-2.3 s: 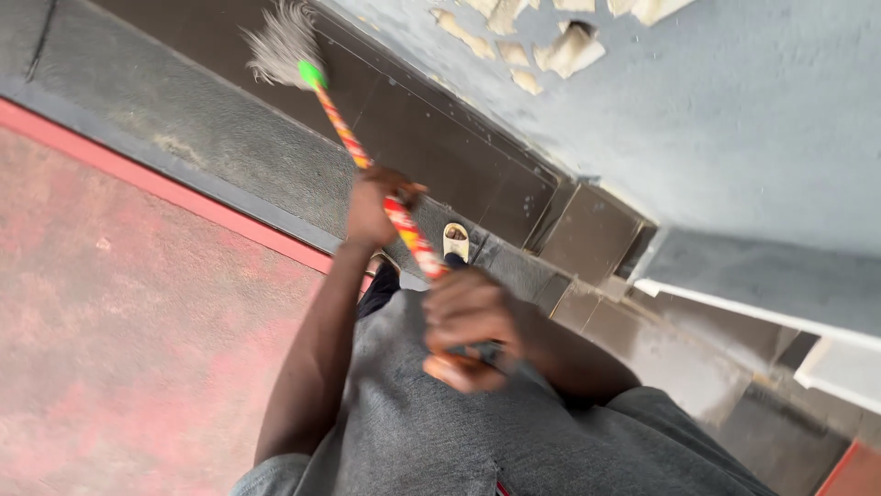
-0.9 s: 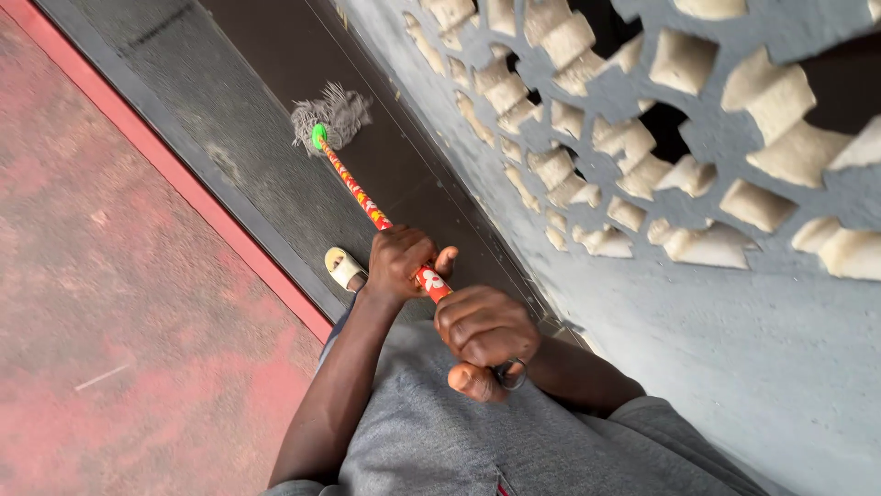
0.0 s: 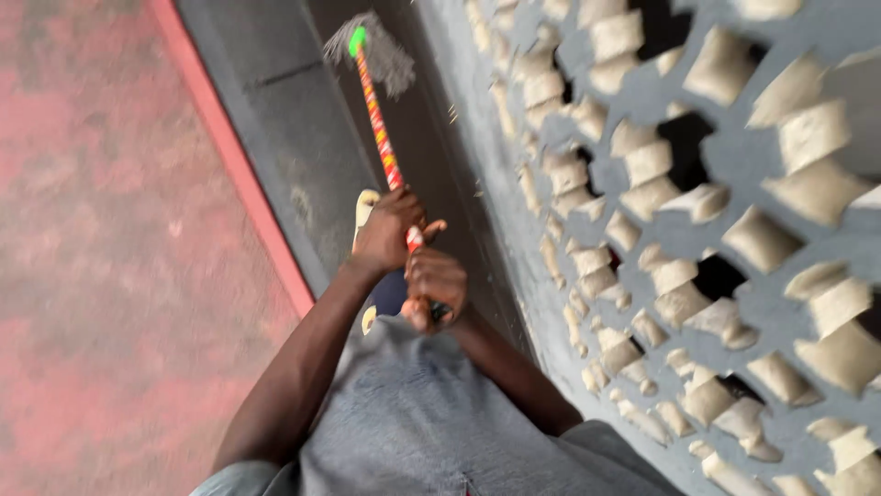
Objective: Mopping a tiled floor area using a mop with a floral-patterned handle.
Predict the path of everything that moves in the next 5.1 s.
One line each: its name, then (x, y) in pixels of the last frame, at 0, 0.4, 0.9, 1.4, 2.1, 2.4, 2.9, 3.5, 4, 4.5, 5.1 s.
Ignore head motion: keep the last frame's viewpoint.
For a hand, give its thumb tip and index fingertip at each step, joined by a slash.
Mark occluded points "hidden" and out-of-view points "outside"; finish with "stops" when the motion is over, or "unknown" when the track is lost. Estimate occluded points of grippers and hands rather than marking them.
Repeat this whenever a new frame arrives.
string mop with floral-patterned handle: (381, 138) outside outside outside outside outside outside outside outside outside hidden
left hand: (441, 227)/(416, 229) (426, 117)/(401, 132) outside/(346, 3) outside outside outside outside outside outside outside outside
right hand: (407, 296)/(420, 296) (366, 137)/(386, 151) outside outside outside outside outside outside outside outside unknown

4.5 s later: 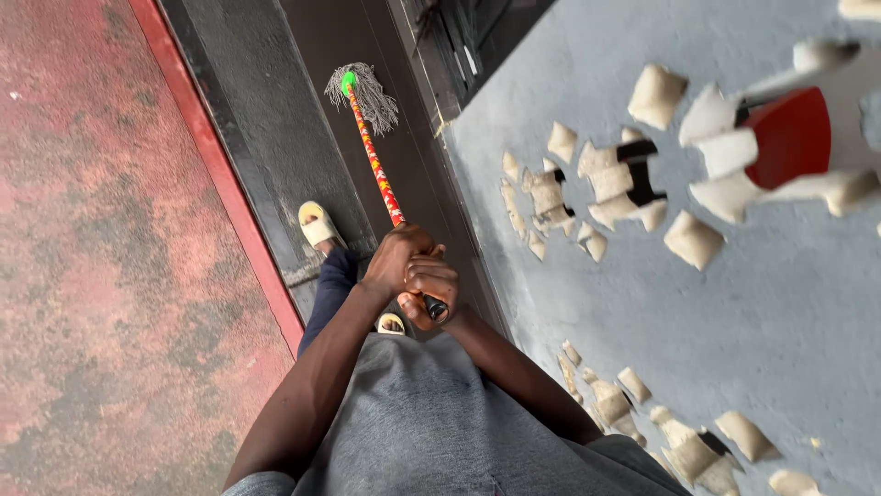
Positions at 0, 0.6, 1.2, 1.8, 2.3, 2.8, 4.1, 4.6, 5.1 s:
string mop with floral-patterned handle: (376, 165) outside outside outside outside outside outside outside outside
left hand: (440, 251)/(425, 259) (355, 56)/(344, 54) outside outside outside outside outside outside outside
right hand: (403, 297)/(415, 296) (285, 8)/(308, 35) outside outside outside outside outside outside outside

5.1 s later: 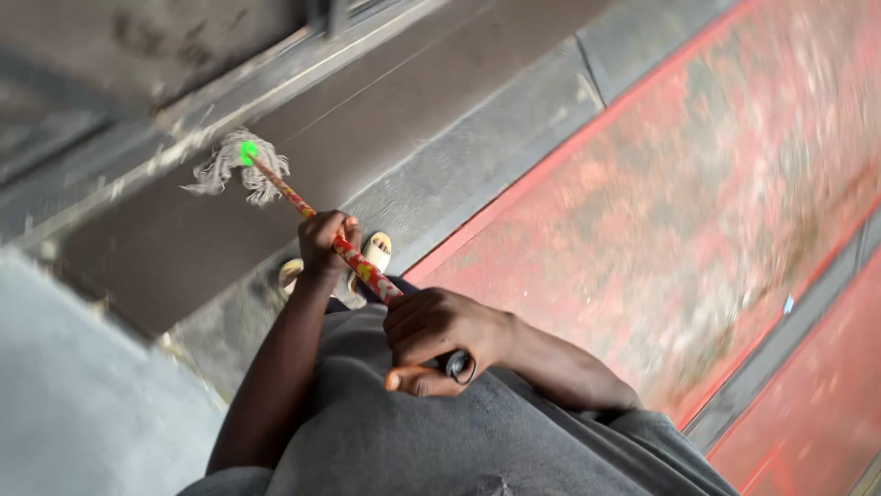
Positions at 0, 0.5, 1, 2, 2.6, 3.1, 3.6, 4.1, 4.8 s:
string mop with floral-patterned handle: (311, 216) (348, 192) (442, 154) (643, 54) outside outside outside outside outside
left hand: (350, 218)/(343, 233) (374, 205)/(367, 215) (446, 198)/(437, 203) (610, 114)/(594, 112) (703, 13)/outside outside outside outside outside
right hand: (390, 385)/(439, 369) (393, 352)/(423, 344) (517, 247)/(507, 268) (659, 121)/(664, 148) outside outside outside outside outside

